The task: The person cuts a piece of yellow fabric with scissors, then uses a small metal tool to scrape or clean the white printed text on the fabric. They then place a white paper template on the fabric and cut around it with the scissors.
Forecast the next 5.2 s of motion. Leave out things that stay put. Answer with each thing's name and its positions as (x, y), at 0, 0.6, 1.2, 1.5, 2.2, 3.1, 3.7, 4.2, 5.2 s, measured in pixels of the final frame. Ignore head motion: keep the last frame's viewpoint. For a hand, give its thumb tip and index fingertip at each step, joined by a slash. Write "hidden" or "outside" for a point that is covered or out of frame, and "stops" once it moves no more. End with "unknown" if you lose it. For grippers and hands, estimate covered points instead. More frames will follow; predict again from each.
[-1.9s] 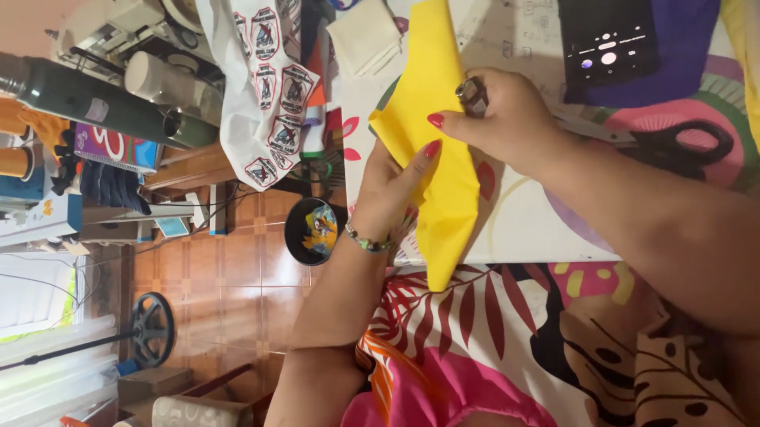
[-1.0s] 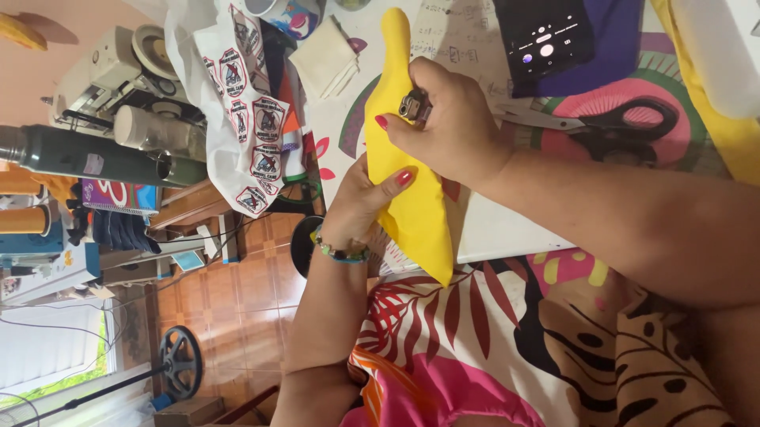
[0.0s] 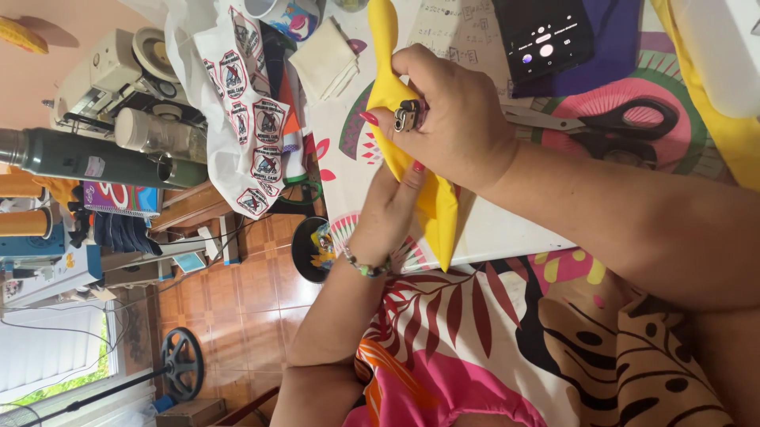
yellow embroidered fabric piece: (398, 148) (406, 148) (336, 118) (332, 124) (308, 133) (313, 134) (329, 134) (320, 132) (316, 128)
purple lighter with metal top: (408, 116) (410, 84) (400, 168) (396, 187) hidden (387, 189) (390, 171) (393, 177) (398, 188)
left hand: (420, 163)/(434, 163) (422, 153)/(436, 153) (355, 146)/(364, 134) (348, 144)/(356, 133) (318, 151)/(319, 132) (328, 149)/(330, 129) (331, 158)/(343, 144) (332, 154)/(337, 134) (334, 152)/(326, 132)
right hand: (379, 115)/(401, 81) (388, 90)/(407, 59) (381, 193)/(390, 147) (376, 203)/(378, 164) (382, 169)/(398, 184) (382, 169)/(393, 179) (366, 201)/(380, 169) (385, 158)/(395, 175) (390, 170)/(393, 180)

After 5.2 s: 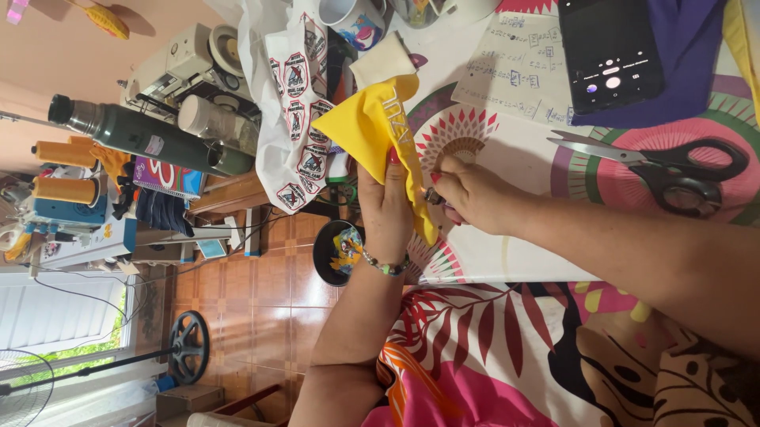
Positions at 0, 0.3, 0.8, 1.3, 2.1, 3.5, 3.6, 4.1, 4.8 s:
yellow embroidered fabric piece: (375, 133) (375, 134) (379, 138) (388, 140) (403, 150) (373, 121) (375, 123) (382, 123) (390, 121)
purple lighter with metal top: (442, 199) (441, 197) (442, 189) (447, 177) (459, 147) (450, 171) (446, 169) (445, 170) (458, 137)
left hand: (390, 157)/(384, 138) (386, 162)/(382, 144) (395, 164)/(395, 148) (403, 169)/(400, 152) (417, 180)/(415, 161) (394, 169)/(379, 140) (395, 170)/(379, 141) (398, 169)/(391, 138) (408, 170)/(423, 167)
right hand: (437, 181)/(437, 191) (436, 177)/(437, 189) (438, 169)/(433, 179) (445, 154)/(439, 170) (457, 125)/(456, 154) (447, 152)/(444, 167) (445, 151)/(440, 164) (444, 148)/(435, 162) (432, 151)/(436, 142)

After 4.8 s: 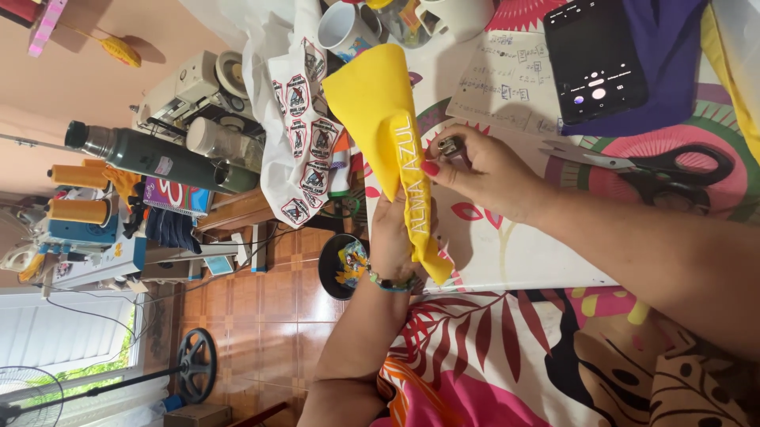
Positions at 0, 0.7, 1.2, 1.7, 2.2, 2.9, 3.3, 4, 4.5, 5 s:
yellow embroidered fabric piece: (386, 136) (392, 145) (389, 146) (389, 146) (374, 143) (375, 142) (377, 142) (378, 142) (386, 147) (442, 179)
purple lighter with metal top: (450, 149) (461, 159) (458, 177) (461, 168) (447, 183) (445, 179) (443, 183) (442, 182) (447, 150) (488, 94)
left hand: (404, 183)/(419, 179) (403, 188)/(414, 184) (402, 193)/(411, 178) (407, 190)/(413, 172) (396, 187)/(386, 166) (398, 187)/(389, 166) (400, 186)/(390, 163) (398, 185)/(393, 165) (396, 189)/(401, 173) (427, 201)/(466, 215)
right hand: (426, 164)/(430, 155) (437, 164)/(442, 152) (438, 166)/(442, 164) (445, 160)/(447, 157) (432, 165)/(438, 185) (440, 158)/(441, 168) (439, 163)/(434, 175) (440, 163)/(435, 174) (422, 180)/(442, 147) (506, 114)/(488, 75)

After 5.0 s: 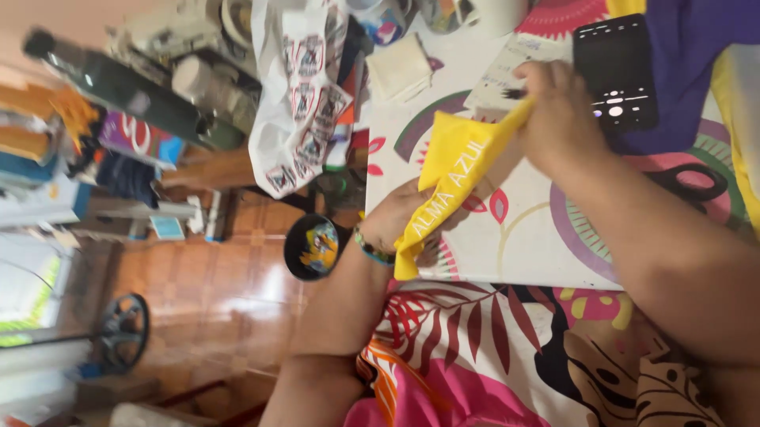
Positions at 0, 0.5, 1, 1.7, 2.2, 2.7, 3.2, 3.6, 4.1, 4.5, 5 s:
yellow embroidered fabric piece: (457, 168) (466, 176) (450, 221) (437, 224) (439, 218) (441, 214) (441, 214) (474, 223) (553, 219) stops
purple lighter with metal top: (518, 93) (534, 56) (534, 56) hidden hidden hidden hidden hidden hidden hidden hidden
black-handled scissors: (677, 181) (677, 181) (677, 181) (654, 216) (684, 246) (574, 258) (561, 258) (589, 286) (664, 295) (665, 293) (666, 287)
white backing paper piece: hidden hidden (469, 193) (592, 197) stops
left hand: (447, 186)/(478, 207) (424, 209)/(459, 197) (402, 234)/(405, 220) (465, 307)/(467, 248) (479, 295)/(474, 236) (482, 300)/(478, 239) (479, 305)/(475, 244) (503, 324)/(513, 264) (571, 321)/(593, 267) (569, 318)/(592, 267) (566, 317)/(592, 268)
right hand: (527, 117)/(518, 75) (528, 126)/(521, 138) (584, 236)/(529, 245) (686, 253)/(671, 207) (703, 282)/(706, 239) (588, 299)/(601, 247) (579, 295)/(581, 250) (605, 332)/(607, 284) (667, 348)/(691, 293) (675, 346)/(703, 304) (675, 342)/(703, 296)

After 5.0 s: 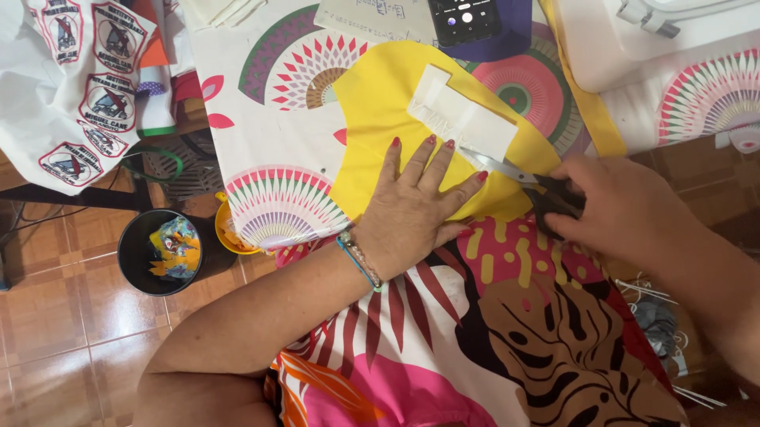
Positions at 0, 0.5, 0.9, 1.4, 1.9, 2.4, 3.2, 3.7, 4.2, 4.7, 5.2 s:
yellow embroidered fabric piece: (439, 134) (438, 128) (433, 129) (430, 132) (428, 128) (425, 128) (421, 127) stops
black-handled scissors: (534, 181) (525, 175) (515, 166) (511, 163) (497, 158) (488, 155) (484, 152) (481, 154) (484, 148) (471, 138) (461, 130)
left hand: (469, 232)/(484, 177) (466, 230)/(481, 178) (463, 230)/(482, 178) (462, 231)/(481, 179) (463, 232)/(480, 179) (455, 223)/(452, 144) (451, 228)/(455, 151) stops
right hand: (551, 224)/(562, 180) (545, 213)/(553, 176) (534, 205)/(545, 157) (530, 200)/(538, 158) (516, 195)/(526, 153) (511, 192)/(518, 150) (511, 190)/(528, 153) (503, 190)/(515, 145) (507, 187)/(516, 144) (495, 175)/(495, 128) (484, 166)/(492, 124)

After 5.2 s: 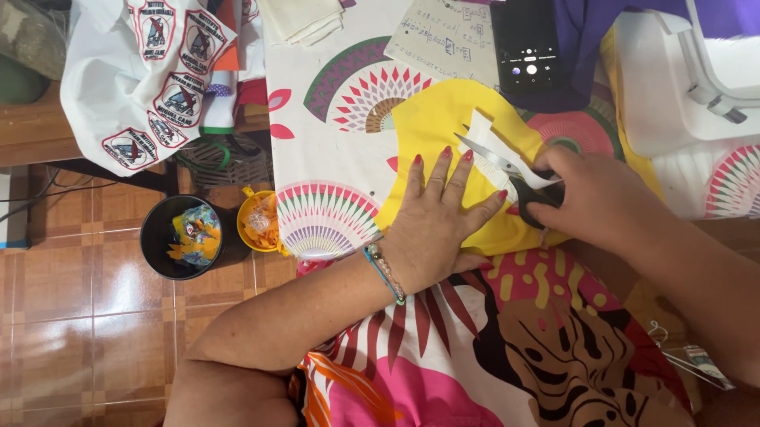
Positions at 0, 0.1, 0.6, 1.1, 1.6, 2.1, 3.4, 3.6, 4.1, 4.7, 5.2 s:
yellow embroidered fabric piece: (470, 168) (469, 169) (469, 168) (483, 170) (502, 194) (498, 183) (534, 186) (527, 178) stops
black-handled scissors: (513, 173) (514, 171) (511, 168) (554, 149) (611, 164) (639, 170) stops
white backing paper piece: (503, 149) (503, 149) (503, 149) (503, 149) (524, 142) (502, 88) hidden hidden hidden hidden hidden
left hand: (485, 263)/(504, 193) (485, 263)/(503, 194) (485, 264)/(504, 193) (494, 255)/(503, 187) (533, 194)/(545, 169) (473, 84)/(484, 82) (424, 175)/(430, 178) (497, 248)/(528, 178) (483, 253)/(501, 189) (484, 254)/(502, 190) (478, 255)/(500, 189)
right hand: (531, 212)/(544, 172) (531, 210)/(544, 170) (530, 204)/(535, 164) (567, 186)/(573, 150) (621, 200)/(649, 161) (571, 189)/(563, 175) outside (587, 249)/(585, 211) (698, 238)/(688, 230) (581, 226)/(583, 214) (650, 251)/(650, 241)

